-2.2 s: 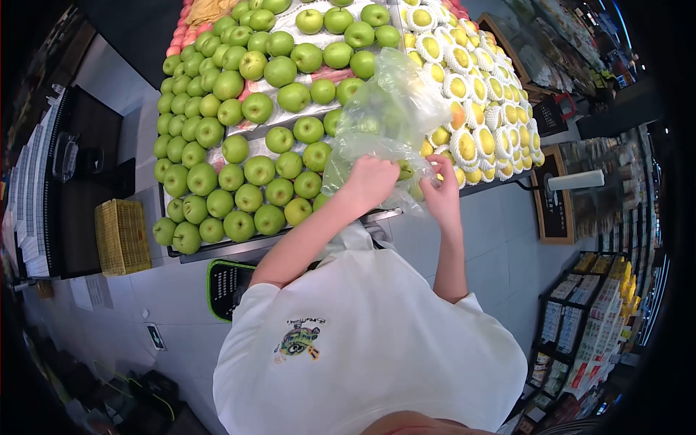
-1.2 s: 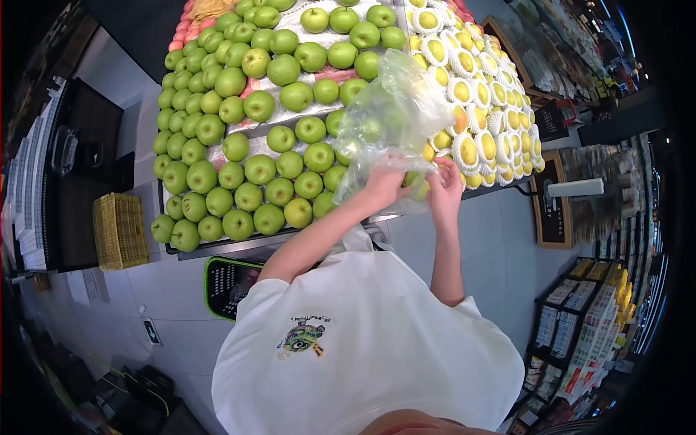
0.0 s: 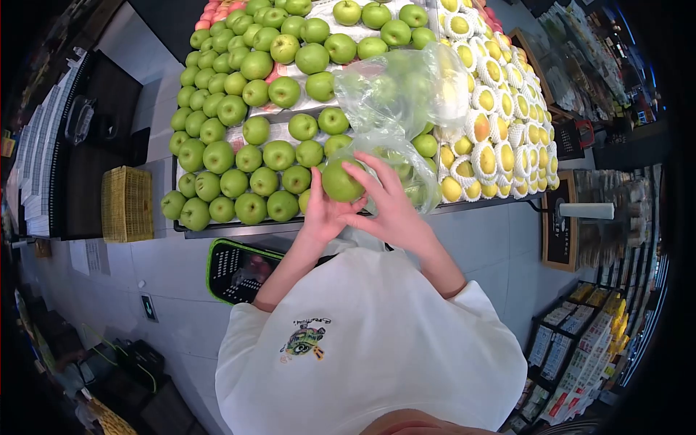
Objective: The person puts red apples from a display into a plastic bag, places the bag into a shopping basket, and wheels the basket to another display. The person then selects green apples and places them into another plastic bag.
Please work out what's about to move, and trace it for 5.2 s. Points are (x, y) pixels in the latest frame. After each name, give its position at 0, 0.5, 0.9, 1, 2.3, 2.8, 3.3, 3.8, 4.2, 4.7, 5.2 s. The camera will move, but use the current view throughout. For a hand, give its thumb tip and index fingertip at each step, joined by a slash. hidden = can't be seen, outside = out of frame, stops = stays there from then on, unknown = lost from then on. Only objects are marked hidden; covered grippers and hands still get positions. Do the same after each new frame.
green apple: (343, 181) (288, 141) (271, 126) stops
left hand: (311, 168)/(350, 163) (265, 125)/(238, 125) (262, 136)/(240, 120) (259, 137)/(237, 119) (257, 142)/(238, 120) (257, 142)/(240, 120) (284, 156)/(260, 143) (291, 162)/(264, 142) stops
right hand: (347, 218)/(349, 168) (282, 163)/(286, 121) (272, 144)/(268, 111) (273, 143)/(266, 112) (284, 130)/(258, 123) (286, 138)/(261, 122) (285, 136)/(263, 119) (284, 131)/(267, 120) (284, 135)/(273, 119) stops

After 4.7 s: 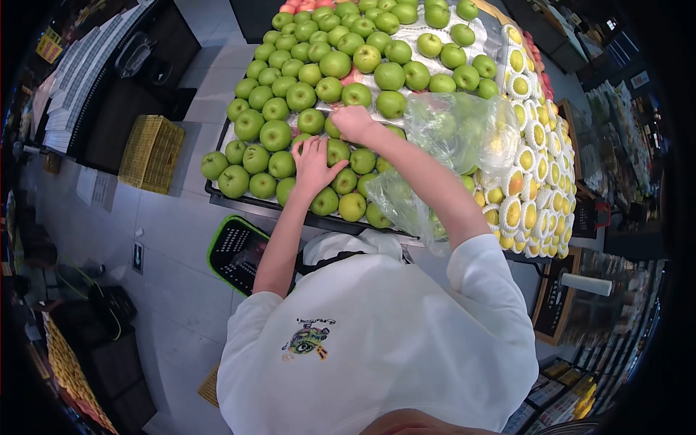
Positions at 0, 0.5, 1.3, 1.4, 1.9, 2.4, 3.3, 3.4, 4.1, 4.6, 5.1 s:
small clear plastic bag: (406, 204) (406, 204) (406, 204) (406, 204) (464, 226) (489, 252) (499, 196) (491, 196) (481, 195) (475, 188) (479, 186)
green apple: (335, 126) (336, 127) (364, 135) stops
left hand: (346, 163)/(327, 137) (346, 163)/(325, 138) (349, 160)/(332, 138) (364, 168)/(352, 148) (433, 245)/(445, 230) (450, 276)/(470, 247) (467, 213)/(460, 188) (462, 218)/(455, 194) (439, 236)/(436, 229) (427, 236)/(424, 230) (428, 231)/(427, 226)
right hand: (346, 134)/(341, 124) (347, 132)/(342, 123) (455, 176)/(453, 150) (479, 191)/(483, 171) (452, 235)/(467, 214) (476, 258)/(481, 248) (468, 209)/(468, 189) (463, 204)/(463, 187) (459, 190)/(457, 183) (457, 190)/(457, 180) (453, 194)/(461, 177)

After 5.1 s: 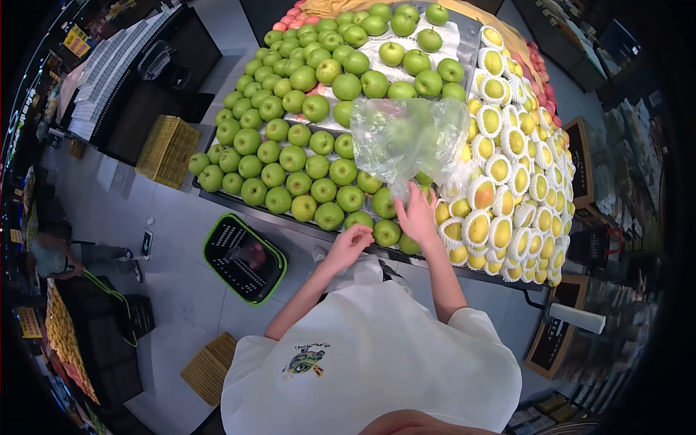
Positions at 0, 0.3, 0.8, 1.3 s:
left hand: (369, 237)/(371, 232) (364, 236)/(366, 231) (353, 235)/(356, 231) (357, 233)/(355, 232)

